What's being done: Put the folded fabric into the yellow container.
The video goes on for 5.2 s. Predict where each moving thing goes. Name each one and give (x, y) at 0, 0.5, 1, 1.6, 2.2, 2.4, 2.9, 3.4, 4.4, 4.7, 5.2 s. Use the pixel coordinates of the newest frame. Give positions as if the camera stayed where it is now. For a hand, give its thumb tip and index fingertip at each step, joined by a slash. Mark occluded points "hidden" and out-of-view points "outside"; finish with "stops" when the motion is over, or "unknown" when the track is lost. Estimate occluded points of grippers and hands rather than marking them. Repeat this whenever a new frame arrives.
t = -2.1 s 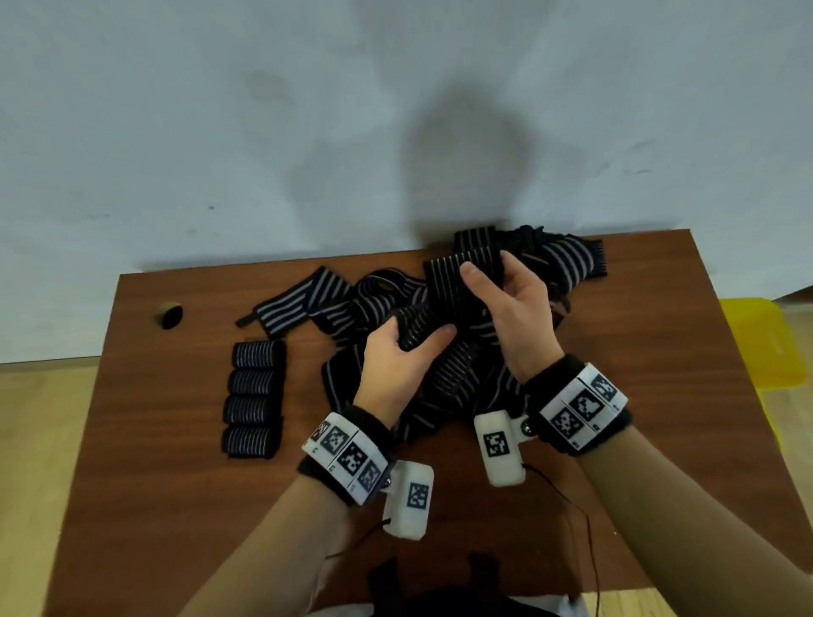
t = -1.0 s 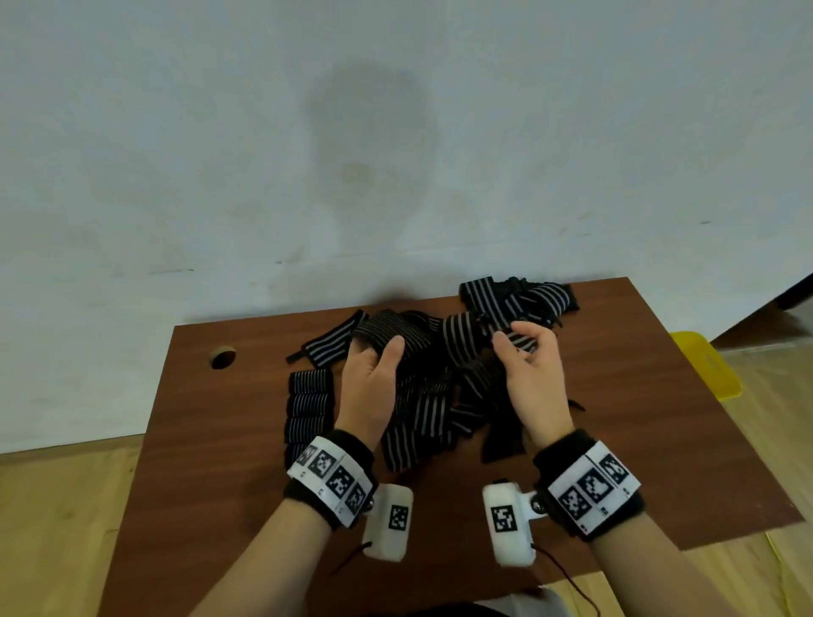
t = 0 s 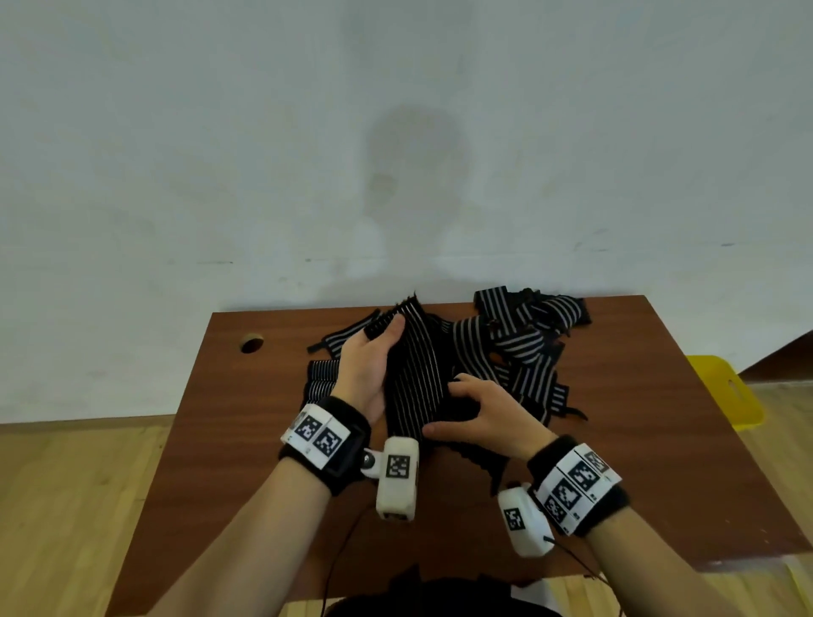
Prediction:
black pinstriped elastic wrap: (415, 369) (479, 368) (470, 362) (474, 351) (472, 363) (485, 330) (465, 340) (483, 340) (436, 357) (452, 356) (464, 357)
left hand: (401, 317)/(414, 322) (443, 434)/(445, 442) (423, 377)/(435, 365) (464, 347)/(454, 345) (453, 345)/(459, 346) (462, 337)/(462, 352) (448, 280)/(429, 337) (452, 353)/(469, 316) (410, 315)/(417, 310) (417, 329)/(427, 309) (425, 305)/(428, 298)
right hand: (423, 427)/(426, 412) (522, 313)/(529, 335) (488, 355)/(483, 336) (496, 346)/(489, 330) (497, 349)/(511, 338) (459, 373)/(484, 293) (486, 348)/(469, 333) (507, 348)/(518, 349) (461, 334)/(450, 340) (477, 333)/(469, 331) (483, 325)/(481, 323)

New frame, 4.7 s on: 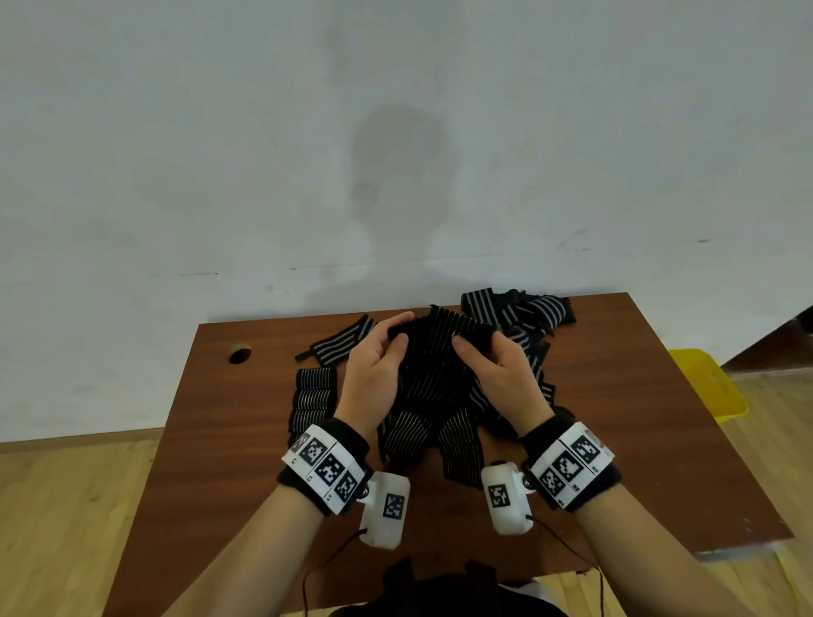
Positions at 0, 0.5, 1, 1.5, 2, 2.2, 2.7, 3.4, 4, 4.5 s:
black pinstriped elastic wrap: (434, 363) (446, 364) (436, 362) (441, 368) (439, 378) (438, 381) (443, 390) (440, 379) stops
left hand: (399, 337)/(409, 317) (406, 314)/(409, 306) (408, 329)/(420, 322) (411, 335)/(423, 313) (409, 342)/(421, 324) (408, 342)/(421, 328) (425, 350)/(426, 334) (422, 337)/(427, 322) (429, 335)/(433, 323) (427, 330)/(429, 319)
right hand: (459, 340)/(450, 337) (463, 332)/(461, 331) (454, 327)/(451, 327) (458, 335)/(455, 330) (454, 341)/(451, 336) (452, 344)/(450, 336) (452, 349)/(456, 341) (467, 328)/(465, 315) (464, 338)/(465, 319) (458, 335)/(453, 319)

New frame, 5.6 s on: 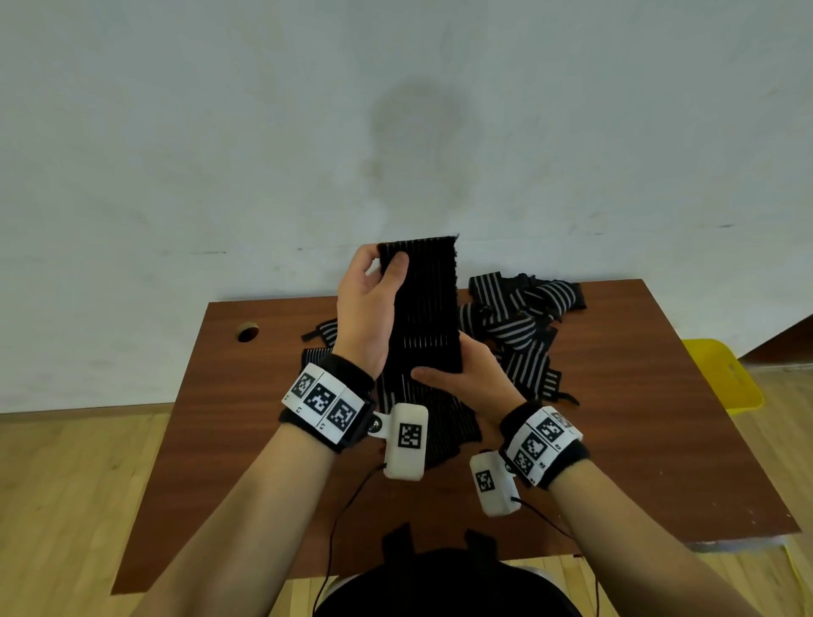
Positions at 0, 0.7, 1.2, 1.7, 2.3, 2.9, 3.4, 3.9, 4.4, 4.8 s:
black pinstriped elastic wrap: (424, 324) (414, 320) (409, 317) (416, 300) (415, 300) (447, 299) (450, 354) (448, 353) (450, 359) (445, 372)
left hand: (401, 261)/(403, 262) (380, 243)/(379, 243) (368, 233)/(367, 234) (376, 217)/(374, 221) (378, 197)/(377, 197) (443, 272)/(445, 274) (446, 277)/(449, 301) (441, 293)/(448, 292) (442, 321)/(443, 310) (433, 321)/(444, 323)
right hand: (417, 368)/(420, 340) (428, 381)/(419, 354) (424, 385)/(420, 370) (437, 404)/(432, 376) (447, 429)/(427, 388) (470, 281)/(469, 257) (466, 308)/(463, 287) (465, 316)/(460, 288) (463, 323)/(459, 307) (460, 335)/(453, 321)

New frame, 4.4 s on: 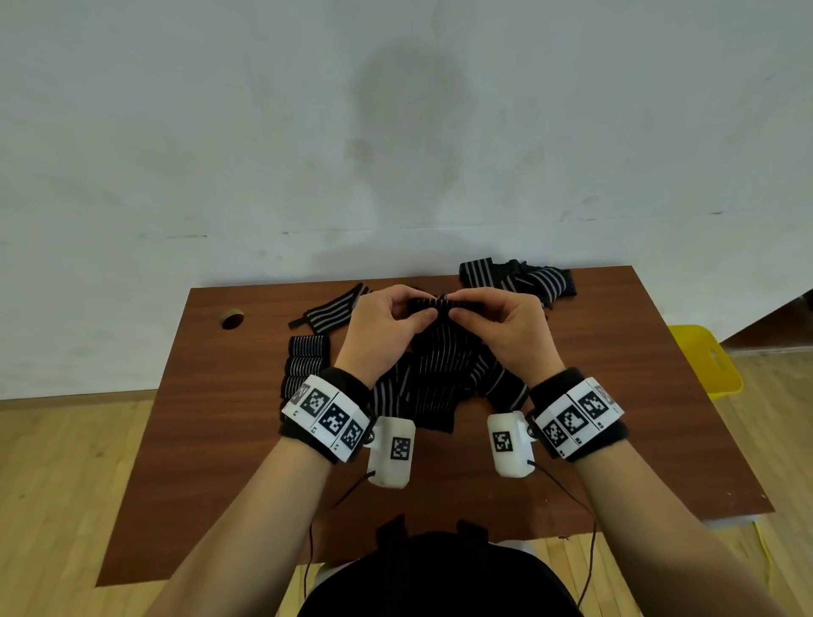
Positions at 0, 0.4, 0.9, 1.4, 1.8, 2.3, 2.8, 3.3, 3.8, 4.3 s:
black pinstriped elastic wrap: (441, 350) (436, 363) (432, 357) (433, 368) (432, 356) (423, 336) (421, 344) (422, 338) (418, 312) (417, 324)
left hand: (433, 311)/(435, 299) (424, 311)/(436, 313) (422, 322)/(432, 314) (411, 318)/(430, 329) (420, 327)/(423, 308) (406, 287)/(423, 310) (408, 309)/(413, 315) (410, 300)/(416, 310) (389, 271)/(402, 281) (388, 279)/(398, 286)
right hand: (455, 313)/(451, 297) (452, 326)/(445, 310) (459, 327)/(445, 326) (456, 346)/(447, 333) (452, 331)/(448, 321) (440, 325)/(436, 308) (431, 331)/(431, 311) (433, 319)/(433, 304) (408, 341)/(412, 324) (424, 340)/(431, 320)

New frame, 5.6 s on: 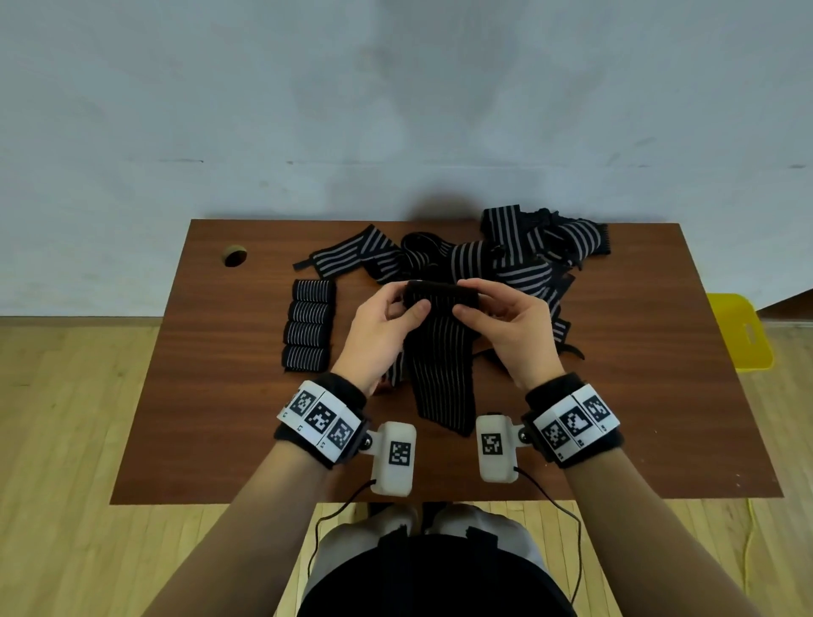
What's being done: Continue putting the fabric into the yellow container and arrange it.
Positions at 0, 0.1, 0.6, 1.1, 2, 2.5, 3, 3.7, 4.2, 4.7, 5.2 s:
black pinstriped elastic wrap: (441, 333) (437, 330) (435, 336) (429, 337) (425, 316) (413, 326) (416, 333) (414, 345) (408, 342) (385, 353) (334, 361)
left hand: (426, 301)/(424, 284) (425, 296)/(430, 287) (425, 286)/(426, 280) (423, 304)/(421, 286) (417, 294)/(413, 283) (396, 299)/(391, 277) (407, 281)/(411, 291) (409, 317)/(393, 299) (398, 316)/(386, 305) (379, 338)/(386, 335) (330, 363)/(334, 361)
right hand: (459, 312)/(459, 287) (456, 314)/(460, 285) (451, 316)/(458, 288) (451, 322)/(454, 294) (444, 302)/(442, 290) (428, 318)/(430, 291) (424, 324)/(424, 296) (437, 325)/(420, 326) (419, 337)/(418, 315) (395, 353)/(397, 327) (355, 359)/(359, 359)

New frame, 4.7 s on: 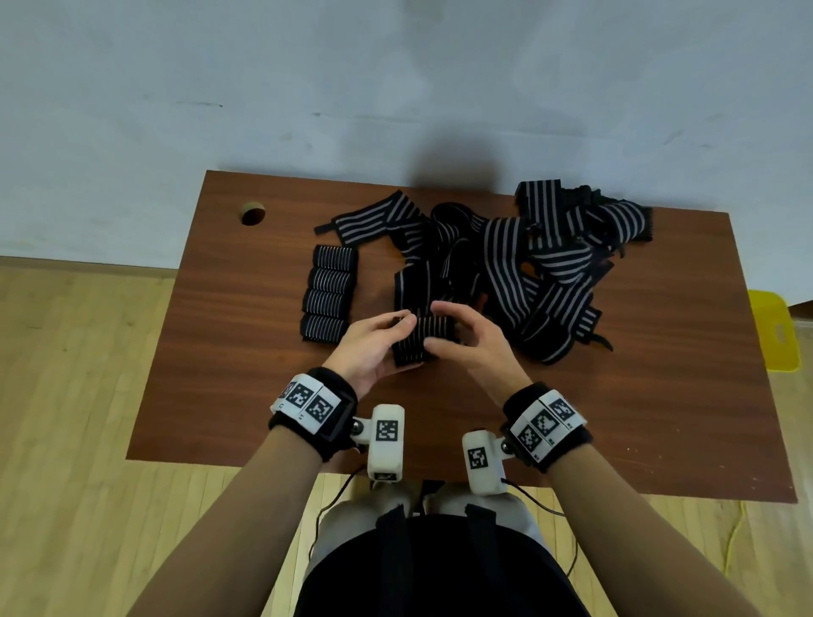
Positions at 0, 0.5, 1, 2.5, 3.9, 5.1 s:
black pinstriped elastic wrap: (423, 338) (363, 340) (317, 362) (346, 323) hidden hidden
black striped elastic wrap: hidden hidden hidden hidden (598, 199) (583, 171)
left hand: (411, 319)/(416, 315) (356, 339)/(359, 337) (313, 358)/(303, 360) (531, 231)/(534, 230) (605, 216)/(590, 222) (551, 167)/(528, 184)
right hand: (428, 336)/(430, 308) (382, 337)/(384, 336) (333, 360)/(338, 364) (580, 257)/(577, 255) (613, 193)/(609, 191) (595, 153)/(593, 141)

